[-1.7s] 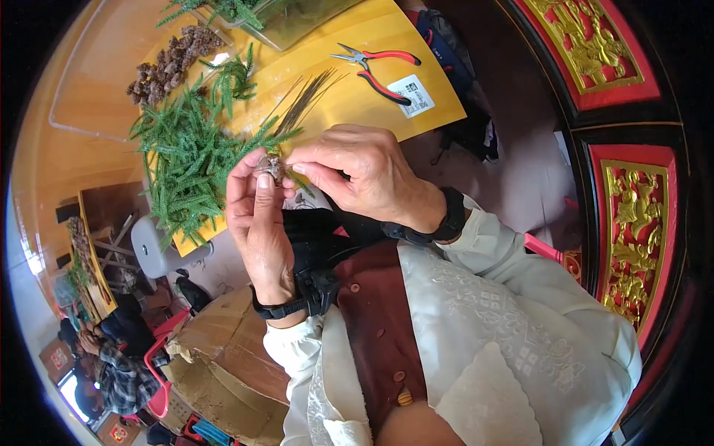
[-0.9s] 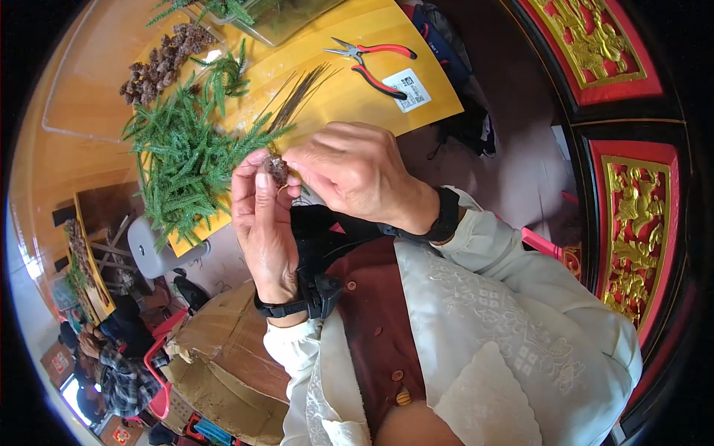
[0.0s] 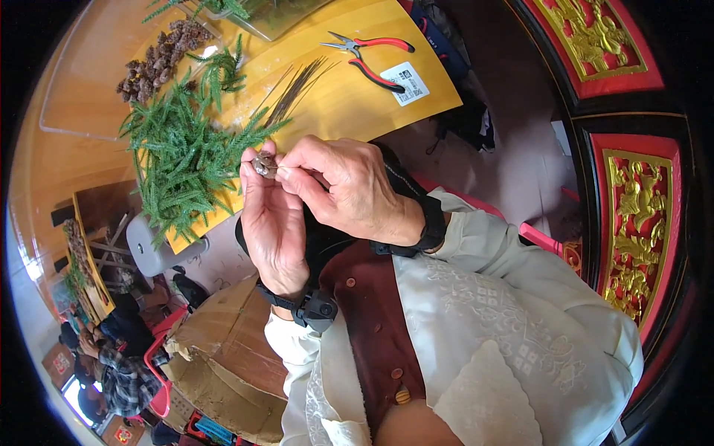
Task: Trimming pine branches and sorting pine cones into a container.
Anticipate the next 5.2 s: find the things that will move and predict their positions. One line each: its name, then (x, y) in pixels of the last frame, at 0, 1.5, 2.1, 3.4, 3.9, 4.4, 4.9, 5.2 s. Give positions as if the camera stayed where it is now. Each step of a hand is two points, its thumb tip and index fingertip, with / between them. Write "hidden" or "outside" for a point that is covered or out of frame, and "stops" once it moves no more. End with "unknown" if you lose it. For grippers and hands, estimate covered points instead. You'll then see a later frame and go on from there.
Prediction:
small brown pine cone with wire: (264, 165) (275, 171) (272, 172) (286, 175) (294, 182) (291, 195) (301, 199) (299, 191)
left hand: (242, 174)/(248, 153) (251, 173)/(260, 154) (247, 178)/(256, 160) (258, 176)/(277, 156) (264, 176)/(286, 164) (267, 185)/(273, 175) (287, 185)/(277, 167) (276, 185)/(283, 167)
right hand: (292, 170)/(297, 169) (303, 162)/(302, 164) (303, 151)/(303, 150) (307, 154)/(306, 160) (311, 145)/(308, 148) (314, 151)/(305, 139) (293, 168)/(287, 177) (295, 159)/(290, 168)

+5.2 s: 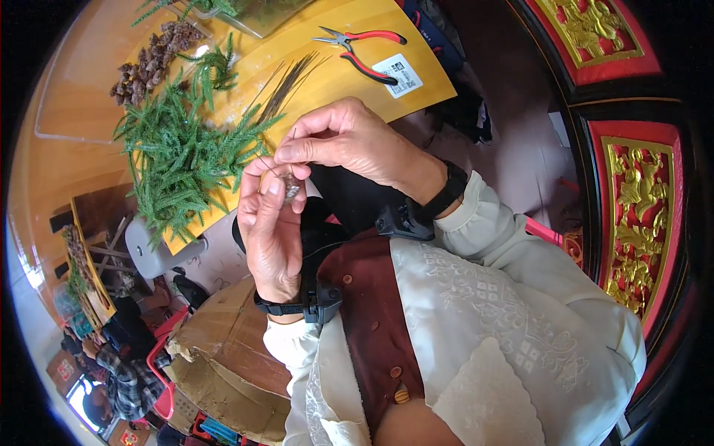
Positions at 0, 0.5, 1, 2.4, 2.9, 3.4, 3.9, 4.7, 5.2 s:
small brown pine cone with wire: (290, 187) (289, 188) (289, 188) (284, 202) (286, 212) (289, 222) (292, 232) (277, 197) (297, 188)
left hand: (267, 182)/(273, 164) (278, 172)/(287, 170) (276, 180)/(277, 170) (277, 191)/(292, 199) (278, 188)/(270, 189) (266, 207)/(277, 206) (284, 227)/(302, 225) (287, 198)/(280, 202) (213, 159)/(202, 158)
right hand: (285, 155)/(281, 164) (288, 159)/(290, 153) (286, 144)/(279, 142) (289, 188)/(277, 182) (279, 175)/(275, 172) (285, 204)/(244, 181) (302, 226)/(282, 220) (283, 187)/(284, 184) (300, 165)/(295, 170)

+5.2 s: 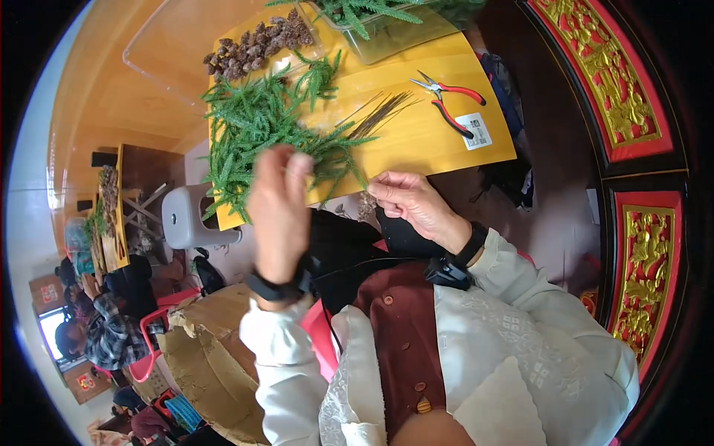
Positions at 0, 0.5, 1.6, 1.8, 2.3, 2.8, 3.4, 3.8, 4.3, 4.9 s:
small brown pine cone with wire: (366, 206) (361, 210) (347, 217) (333, 230) (318, 256) (331, 244) (310, 247) (307, 235) (316, 226) (311, 281)
green pine sprig: hidden (205, 94) (296, 211) (298, 228) (289, 240) (290, 252) (289, 250) (287, 233) (292, 241) (278, 258)
left hand: (303, 158)/(288, 154) (196, 110)/(193, 107) (290, 214)/(279, 198) (274, 232)/(268, 212) (254, 234)/(259, 220) (260, 242)/(255, 228) (219, 257)/(245, 224) (287, 240)/(258, 219) (259, 238)/(261, 224) (256, 239)/(265, 227)
right hand: (374, 187)/(367, 190) (371, 190)/(365, 195) (351, 196)/(347, 196) (334, 208)/(331, 211) (315, 239)/(315, 240) (330, 228)/(328, 226) (299, 230)/(302, 231) (302, 212)/(301, 217) (311, 207)/(309, 204) (305, 275)/(308, 269)

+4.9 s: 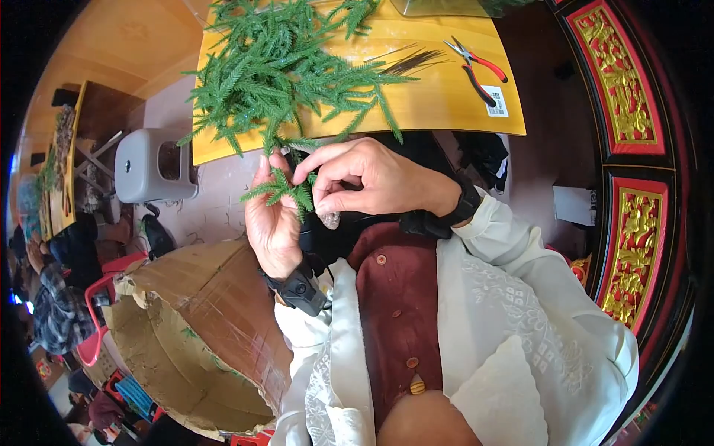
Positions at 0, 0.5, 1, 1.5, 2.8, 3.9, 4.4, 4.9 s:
small brown pine cone with wire: (330, 217) (334, 218) (343, 194) (378, 181) (332, 169) (330, 159) (339, 168) (349, 177)
green pine sprig: (284, 188) (291, 159) (301, 148) (342, 164) (310, 146) (316, 145) (322, 141) (348, 164)
left hand: (254, 166)/(268, 152) (204, 184)/(252, 136) (249, 166)/(266, 138) (321, 165)/(325, 152) (293, 155)/(298, 149) (312, 156)/(309, 145) (316, 155)/(313, 148) (329, 165)/(332, 159)
right hand: (325, 210)/(327, 203) (330, 211)/(326, 200) (338, 185)/(340, 176) (370, 171)/(371, 168) (332, 153)/(341, 146) (334, 162)/(334, 127) (336, 163)/(330, 122) (345, 148)/(344, 140)

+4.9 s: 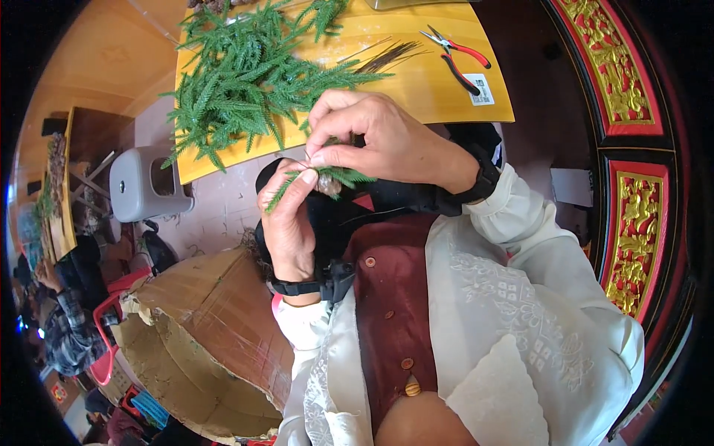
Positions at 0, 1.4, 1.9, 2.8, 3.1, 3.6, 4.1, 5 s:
small brown pine cone with wire: (328, 186) (332, 181) (327, 192) (317, 212) (315, 210) (322, 201) (314, 216) (316, 202)
green pine sprig: (326, 173) (337, 166) (337, 169) (367, 196) (360, 192) (337, 177) (367, 201) (333, 179)
red and black needle-nose pliers: (454, 52) (454, 52) (457, 50) (361, 152) (363, 153) (372, 149) (364, 155) (366, 133)
left hand: (308, 175)/(311, 168) (317, 163)/(316, 159) (316, 166)/(318, 161) (319, 184)/(333, 172) (314, 189)/(331, 167) (319, 166)/(319, 166) (316, 186)/(328, 179) (313, 167)/(313, 163)
right hand: (320, 158)/(319, 149) (424, 78)/(432, 51) (456, 66)/(463, 49) (379, 148)/(360, 141) (380, 154)/(365, 147) (395, 158)/(376, 141) (379, 144)/(361, 139) (390, 138)/(374, 121)

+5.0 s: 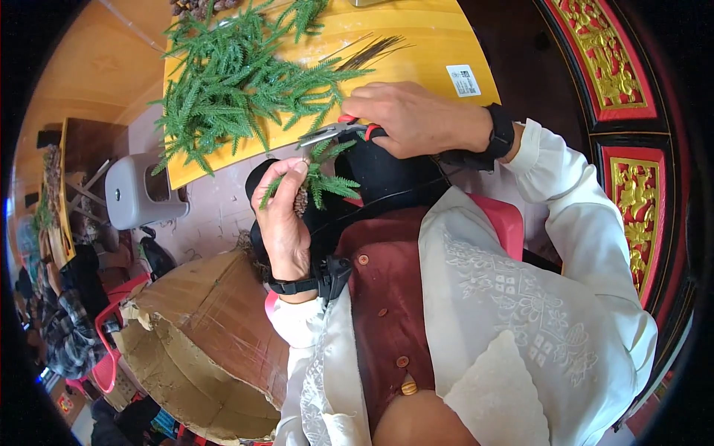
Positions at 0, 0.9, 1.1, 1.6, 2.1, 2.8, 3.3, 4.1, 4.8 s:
green pine sprig: (317, 177) (319, 179) (319, 177) (337, 187) (333, 174) (315, 166) (292, 172) (310, 168) (313, 178)
red and black needle-nose pliers: (341, 129) (343, 149) (345, 133) (345, 143) (348, 132) (347, 148) (345, 148) (341, 152) (334, 144)
left hand: (296, 166)/(296, 162) (304, 167)/(301, 160) (299, 168)/(300, 160) (311, 178)/(314, 167) (309, 169)/(314, 160) (300, 161)/(298, 153) (304, 162)/(296, 151) (297, 162)/(296, 152) (286, 163)/(292, 157)
right hand: (373, 133)/(355, 117) (374, 157)/(363, 145) (370, 138)/(357, 124) (368, 136)/(350, 128) (374, 136)/(364, 124) (361, 167)/(368, 156) (359, 165)/(365, 152) (350, 171)/(362, 158) (354, 160)/(358, 143)

